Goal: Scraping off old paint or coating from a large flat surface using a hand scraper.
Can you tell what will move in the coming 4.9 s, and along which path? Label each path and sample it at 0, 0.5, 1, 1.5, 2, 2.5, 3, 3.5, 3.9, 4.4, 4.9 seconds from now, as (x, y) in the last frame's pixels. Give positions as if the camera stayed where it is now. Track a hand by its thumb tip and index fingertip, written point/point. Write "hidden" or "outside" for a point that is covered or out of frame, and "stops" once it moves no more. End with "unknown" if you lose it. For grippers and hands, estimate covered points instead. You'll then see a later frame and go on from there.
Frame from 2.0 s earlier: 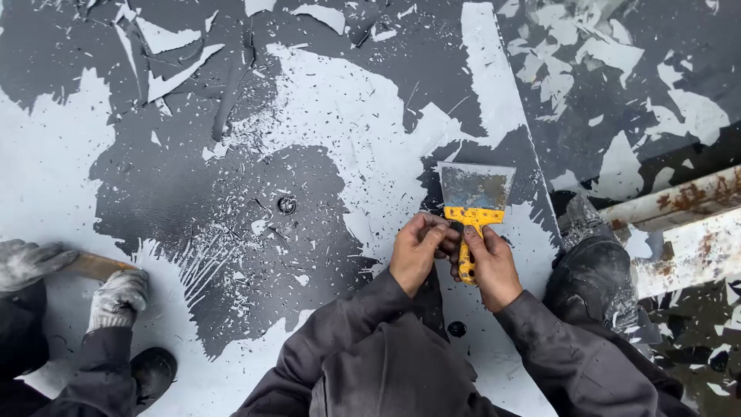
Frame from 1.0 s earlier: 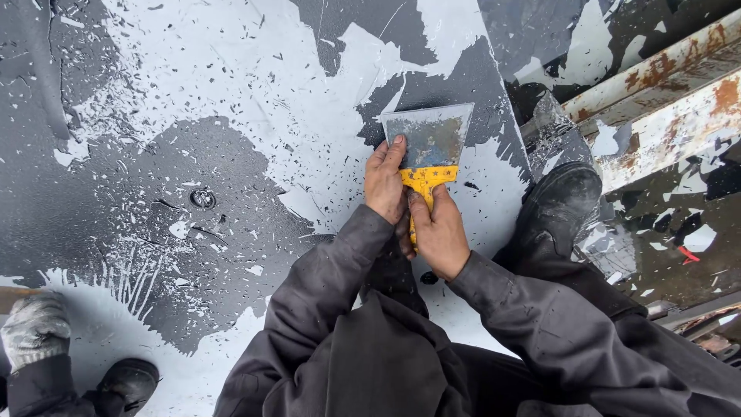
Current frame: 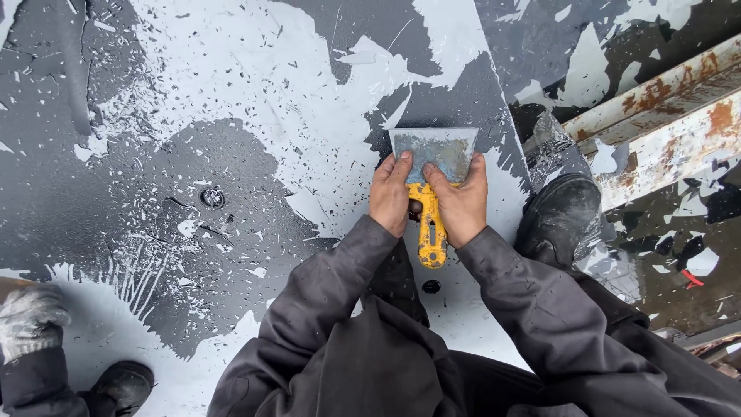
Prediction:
wide metal scraper with yellow handle: (430, 185) (427, 168) (424, 164) (428, 175) (395, 165) (417, 177) (422, 162) (440, 173) (414, 177) (430, 179) (456, 130)
left hand: (408, 153)/(421, 156) (397, 136)/(409, 143) (398, 137)/(409, 138) (395, 144)/(411, 144) (361, 131)/(375, 130) (389, 138)/(404, 141) (394, 123)/(406, 141) (404, 159)/(418, 167) (389, 141)/(397, 139) (402, 160)/(412, 163) (273, 153)/(276, 147)
right hand: (429, 170)/(451, 157) (423, 149)/(439, 136) (423, 144)/(435, 132) (424, 158)/(441, 141) (391, 142)/(406, 124) (419, 160)/(435, 146) (422, 141)/(439, 130) (438, 153)/(452, 139) (419, 156)/(436, 144) (430, 160)/(447, 142) (437, 117)/(461, 72)

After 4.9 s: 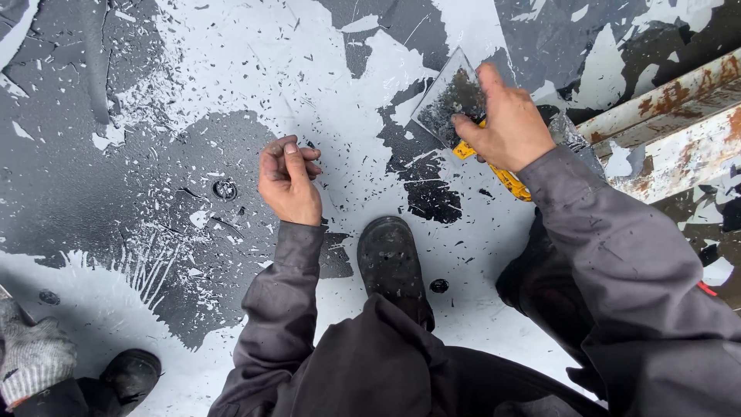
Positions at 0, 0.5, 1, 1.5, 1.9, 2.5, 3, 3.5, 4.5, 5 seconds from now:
wide metal scraper with yellow handle: (471, 131) (472, 147) (457, 166) (439, 180) (429, 193) (426, 179) (445, 177) (449, 175) (416, 183) (422, 189)
left hand: (291, 145)/(294, 140) (371, 173)/(375, 169) (426, 139)/(445, 140) (412, 150)/(430, 150) (393, 170)/(414, 167) (390, 156)/(411, 151) (412, 149)/(432, 149) (412, 150)/(432, 149) (385, 152)/(405, 151) (394, 155)/(409, 159)
right hand: (454, 117)/(479, 74) (458, 135)/(488, 99) (453, 153)/(481, 134) (436, 163)/(465, 145) (421, 181)/(439, 165) (420, 166)/(437, 149) (440, 159)/(462, 141) (442, 162)/(464, 146) (409, 162)/(432, 146) (423, 171)/(436, 162)

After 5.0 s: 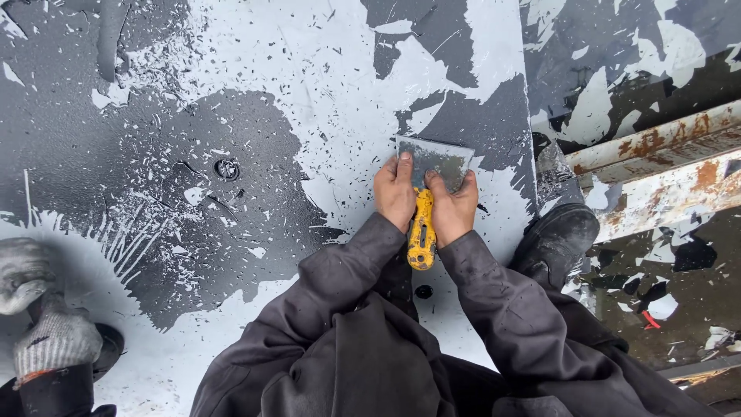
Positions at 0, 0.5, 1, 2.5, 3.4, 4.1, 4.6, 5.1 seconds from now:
wide metal scraper with yellow handle: (428, 192) (425, 168) (438, 191) (431, 180) (400, 132) (422, 175) (396, 155) (408, 152)
left hand: (405, 154)/(418, 160) (408, 121)/(414, 135) (417, 160)/(424, 160) (412, 136)/(414, 147) (383, 79)/(389, 97) (410, 147)/(417, 150) (396, 116)/(386, 125) (402, 117)/(402, 120)
right hand: (433, 175)/(445, 168) (431, 149)/(440, 146) (438, 173)/(447, 161) (435, 162)/(442, 155) (410, 104)/(424, 98) (429, 154)/(438, 144) (405, 141)/(410, 141) (415, 138)/(418, 134)

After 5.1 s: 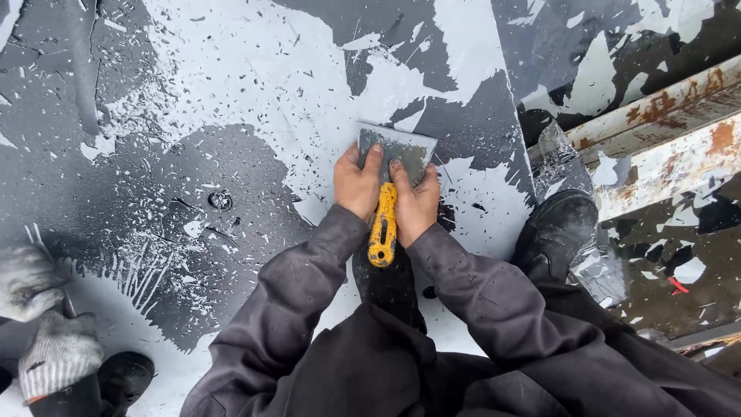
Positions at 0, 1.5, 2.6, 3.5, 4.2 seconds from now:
wide metal scraper with yellow handle: (390, 180) (395, 160) (395, 165) (360, 177) (341, 122)
left hand: (379, 147)/(381, 148) (399, 117)/(386, 126) (412, 125)/(395, 126) (335, 159)/(349, 164) (338, 137)/(318, 120)
right hand: (395, 165)/(399, 160) (407, 149)/(414, 144) (418, 164)/(408, 168) (391, 194)/(345, 172) (346, 127)/(327, 92)

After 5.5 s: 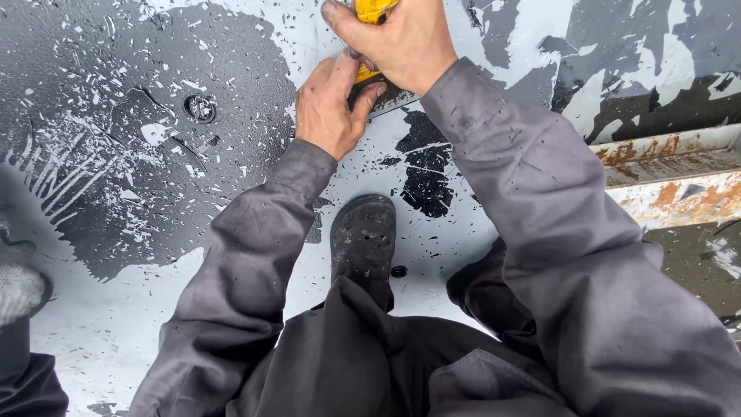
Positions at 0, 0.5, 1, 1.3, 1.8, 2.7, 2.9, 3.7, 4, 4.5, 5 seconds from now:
wide metal scraper with yellow handle: (374, 66) (405, 132) (386, 61) (386, 85) (380, 115) (387, 147) (408, 110) (398, 157) (372, 146) (390, 162) (409, 92)
left hand: (381, 85)/(362, 50) (407, 157)/(388, 139) (320, 159)/(311, 154) (324, 164)/(315, 159) (326, 162)/(320, 159) (327, 162)/(319, 158) (331, 181)/(323, 177) (330, 157)/(321, 156) (324, 157)/(316, 153) (323, 157)/(317, 153) (329, 160)/(322, 156)
right hand: (330, 14)/(355, 11) (361, 104)/(391, 97) (358, 23)/(374, 47) (376, 58)/(374, 61) (348, 84)/(377, 87) (349, 123)/(377, 119) (364, 75)/(394, 74) (359, 137)/(377, 128) (326, 128)/(345, 111) (343, 152)/(361, 138) (361, 89)/(385, 65)

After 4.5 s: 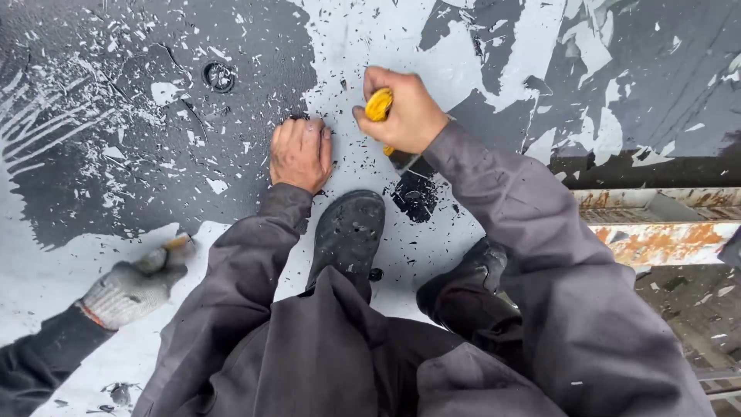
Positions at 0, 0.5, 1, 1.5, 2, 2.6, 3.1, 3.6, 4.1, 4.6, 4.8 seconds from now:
wide metal scraper with yellow handle: (399, 133) (435, 66) (420, 103) (380, 138) (380, 131) (399, 133) (394, 129) (405, 102) (417, 72) (400, 82) (402, 86)
left hand: (328, 124)/(322, 119) (333, 127)/(327, 123) (335, 128)/(328, 123) (323, 133)/(320, 117) (324, 133)/(321, 120) (321, 132)/(316, 127) (321, 132)/(315, 125) (319, 126)/(314, 124) (312, 127)/(308, 122) (309, 135)/(304, 129) (307, 128)/(302, 122)
right hand: (357, 115)/(379, 104) (395, 53)/(419, 38) (365, 107)/(394, 83) (325, 149)/(341, 134) (328, 141)/(341, 125) (345, 137)/(356, 122) (341, 92)/(366, 90) unknown

